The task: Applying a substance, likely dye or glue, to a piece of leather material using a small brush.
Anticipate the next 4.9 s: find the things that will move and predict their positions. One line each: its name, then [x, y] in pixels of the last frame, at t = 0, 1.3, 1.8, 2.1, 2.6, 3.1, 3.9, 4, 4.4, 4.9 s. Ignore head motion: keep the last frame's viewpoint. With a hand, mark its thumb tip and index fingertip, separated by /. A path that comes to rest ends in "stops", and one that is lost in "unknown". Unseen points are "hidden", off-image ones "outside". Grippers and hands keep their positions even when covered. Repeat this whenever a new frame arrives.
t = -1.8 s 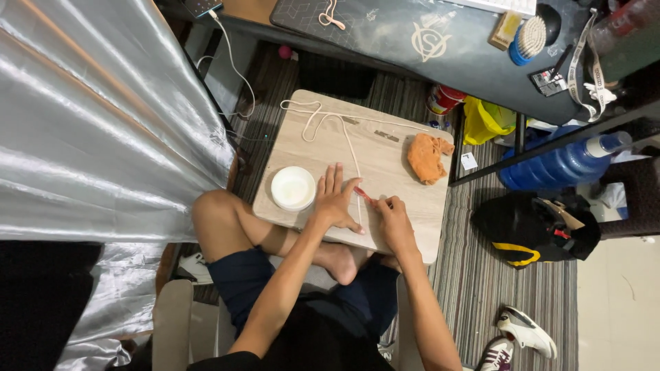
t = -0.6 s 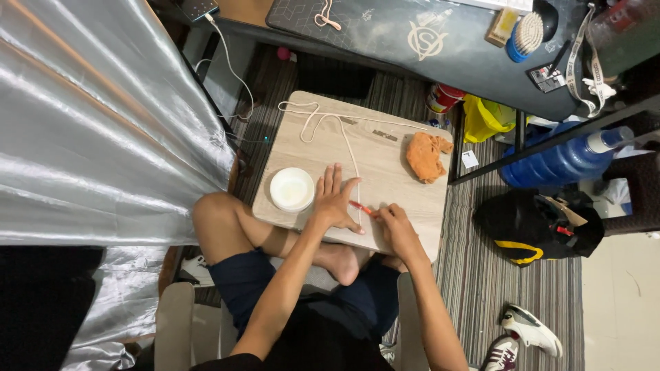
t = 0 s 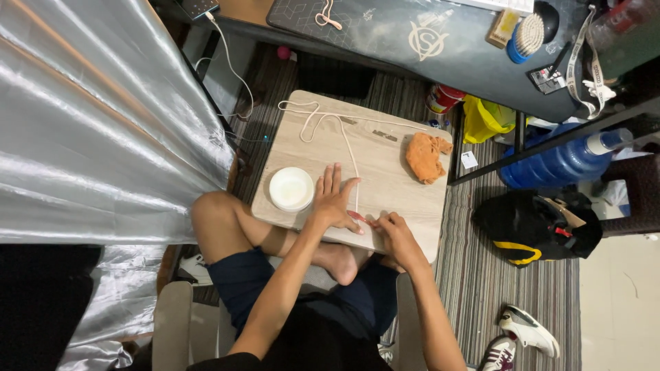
red toothbrush: [371, 223] [374, 215] [371, 207] [370, 219] [375, 215] [370, 224] [367, 220] [366, 215] [365, 228] [363, 216]
right hand: [384, 229]/[376, 227] [378, 219]/[375, 218] [380, 213]/[374, 214] [379, 224]/[374, 226] [385, 220]/[380, 220] [381, 243]/[373, 226] [379, 231]/[375, 228] [377, 227]/[372, 222] [372, 236]/[371, 232] [365, 225]/[366, 221]

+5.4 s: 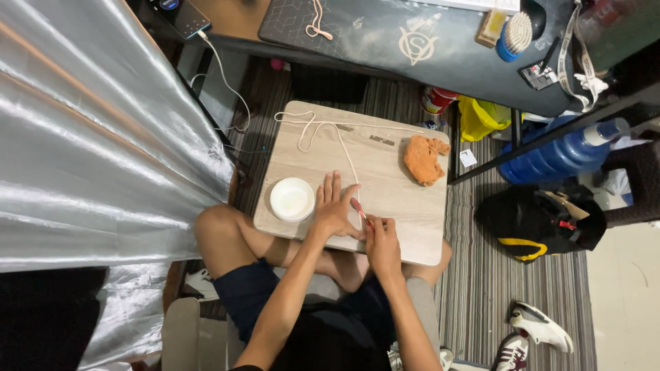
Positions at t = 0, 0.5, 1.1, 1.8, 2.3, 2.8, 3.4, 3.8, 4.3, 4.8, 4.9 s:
red toothbrush: [365, 217] [377, 212] [386, 209] [397, 218] stops
orange cloth: [423, 160] [423, 160] [423, 160] [421, 153] [403, 166] [353, 202] [359, 216] [359, 212] [359, 215] [356, 210] [351, 207]
left hand: [361, 241]/[357, 185] [362, 240]/[357, 184] [365, 239]/[358, 184] [368, 236]/[359, 188] [368, 236]/[357, 188] [351, 231]/[351, 190] stops
right hand: [368, 227]/[369, 219] [382, 224]/[381, 214] [390, 219]/[390, 209] [407, 176]/[423, 158] [396, 182]/[407, 172] [347, 222]/[349, 200] [354, 234]/[359, 218] [354, 214]/[362, 197] [350, 230]/[355, 214] [360, 220]/[365, 204] [354, 219]/[357, 201]

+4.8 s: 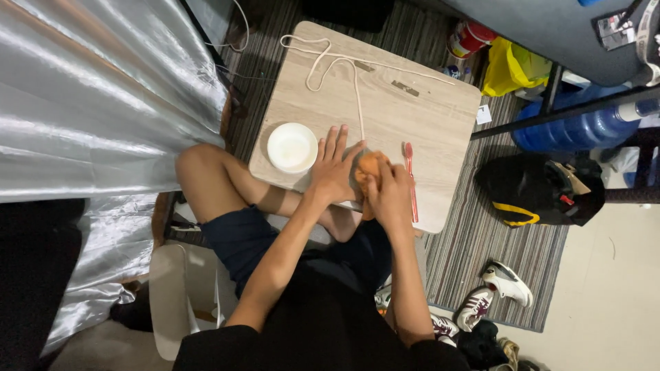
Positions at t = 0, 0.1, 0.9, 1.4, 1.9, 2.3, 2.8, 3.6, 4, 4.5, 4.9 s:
orange cloth: [368, 168] [364, 164] [371, 178] [371, 175] [370, 172] [367, 162] [372, 196] [367, 191] [366, 175] [367, 175] [362, 201]
cream shoelace: [353, 63] [353, 63] [353, 63] [353, 63] [355, 64] [355, 62] [355, 62] [364, 78] [367, 69] [365, 61] [363, 59]
left hand: [357, 197]/[363, 141] [358, 195]/[363, 140] [352, 197]/[365, 141] [364, 148]/[361, 134] [375, 126]/[370, 110] [375, 124]/[374, 100] [374, 122]/[373, 98] [369, 122]/[360, 120] [363, 102]/[363, 104] [367, 89]/[371, 82] [364, 88]/[370, 82]
right hand: [369, 179]/[377, 161] [363, 176]/[370, 156] [357, 189]/[368, 178] [349, 189]/[369, 167] [351, 185]/[367, 160] [360, 176]/[370, 150] [360, 207]/[368, 183] [359, 202]/[367, 177] [355, 186]/[360, 163] [352, 187]/[356, 165] [351, 213]/[352, 188]

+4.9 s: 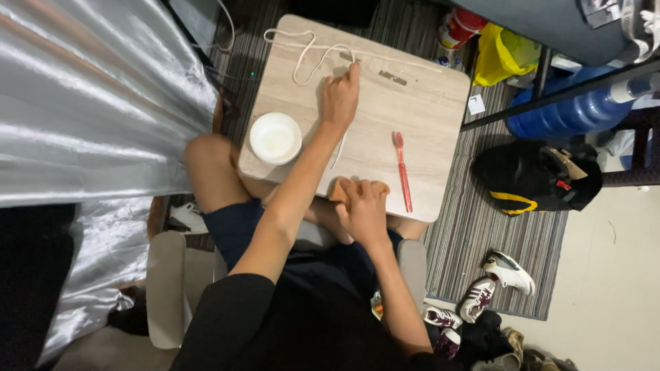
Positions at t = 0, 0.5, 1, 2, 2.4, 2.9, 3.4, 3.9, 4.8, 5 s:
orange cloth: [352, 189] [352, 161] [351, 150] [354, 143] [348, 174] [350, 148] [344, 174] [390, 154] [420, 91] [420, 91]
left hand: [350, 76]/[355, 69] [355, 73]/[355, 67] [359, 74]/[356, 64] [359, 74]/[356, 63] [359, 73]/[355, 62] [357, 74]/[354, 62] [358, 75]/[354, 65] [344, 126]/[339, 115] [330, 174]/[320, 159] [306, 162]/[258, 143]
right hand: [342, 202]/[342, 177] [342, 177]/[342, 152] [343, 167]/[345, 140] [339, 157]/[341, 130] [336, 188]/[334, 163] [334, 163]/[337, 135] [333, 190]/[334, 163] [396, 147]/[410, 132] [397, 168]/[421, 159] [399, 185]/[408, 184]

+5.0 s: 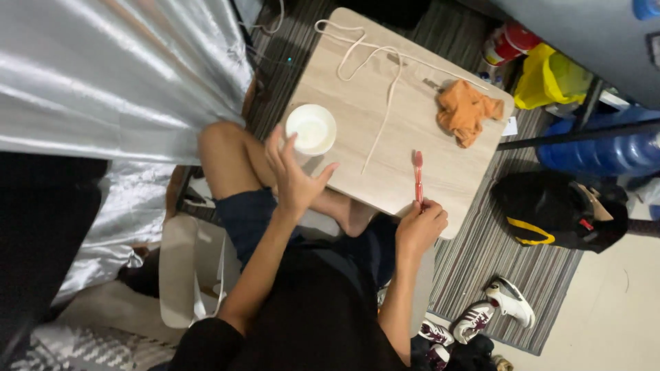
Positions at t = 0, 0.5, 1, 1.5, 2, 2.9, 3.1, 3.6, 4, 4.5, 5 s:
red toothbrush: [419, 192] [374, 190] [350, 191] [321, 195] [313, 218] [320, 215] [320, 216] [389, 196] [406, 200] [422, 194] [412, 191]
round white tub: [310, 130] [323, 138] [332, 172] [315, 183] [315, 184] [320, 177] [318, 172] [312, 139] [318, 136] [318, 129] [318, 129]
left hand: [337, 163]/[298, 136] [338, 160]/[307, 124] [340, 197]/[317, 149] [311, 212]/[310, 143] [306, 201]/[320, 141] [314, 193]/[329, 137] [314, 184]/[324, 133] [328, 156]/[299, 130] [334, 158]/[302, 126] [359, 169]/[356, 156] [366, 172]/[367, 165]
right hand: [417, 203]/[427, 204] [398, 202]/[390, 200] [382, 201]/[376, 206] [367, 211]/[366, 197] [355, 233]/[353, 221] [353, 235]/[349, 222] [361, 236]/[353, 226] [405, 218]/[403, 213] [410, 219]/[413, 213] [413, 217]/[420, 204] [403, 214]/[410, 200]

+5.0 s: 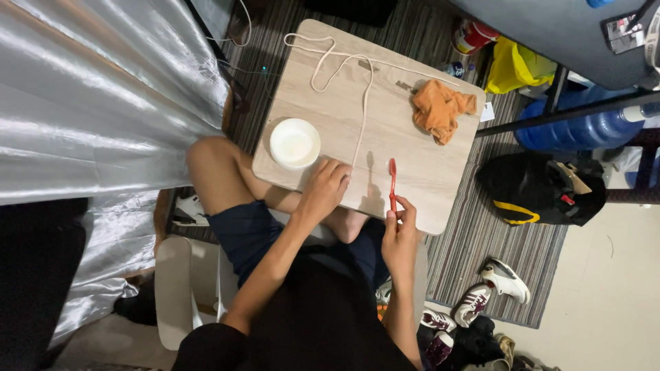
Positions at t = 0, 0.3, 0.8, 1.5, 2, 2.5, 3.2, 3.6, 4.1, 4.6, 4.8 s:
red toothbrush: [393, 198] [385, 199] [385, 194] [385, 200] [382, 194] [382, 198] [383, 199] [384, 181] [401, 181] [401, 190] [397, 175]
left hand: [351, 178]/[351, 171] [360, 186]/[360, 171] [368, 174]/[367, 147] [375, 186]/[372, 141] [374, 189]/[371, 136] [373, 191]/[370, 133] stops
right hand: [393, 214]/[398, 199] [386, 213]/[388, 197] [387, 208]/[387, 193] [388, 212]/[386, 197] [386, 203]/[383, 192] [386, 210]/[383, 201] [387, 208]/[385, 200] [388, 192]/[385, 184] [404, 190]/[398, 184] [406, 196]/[400, 192] [406, 185]/[401, 180]

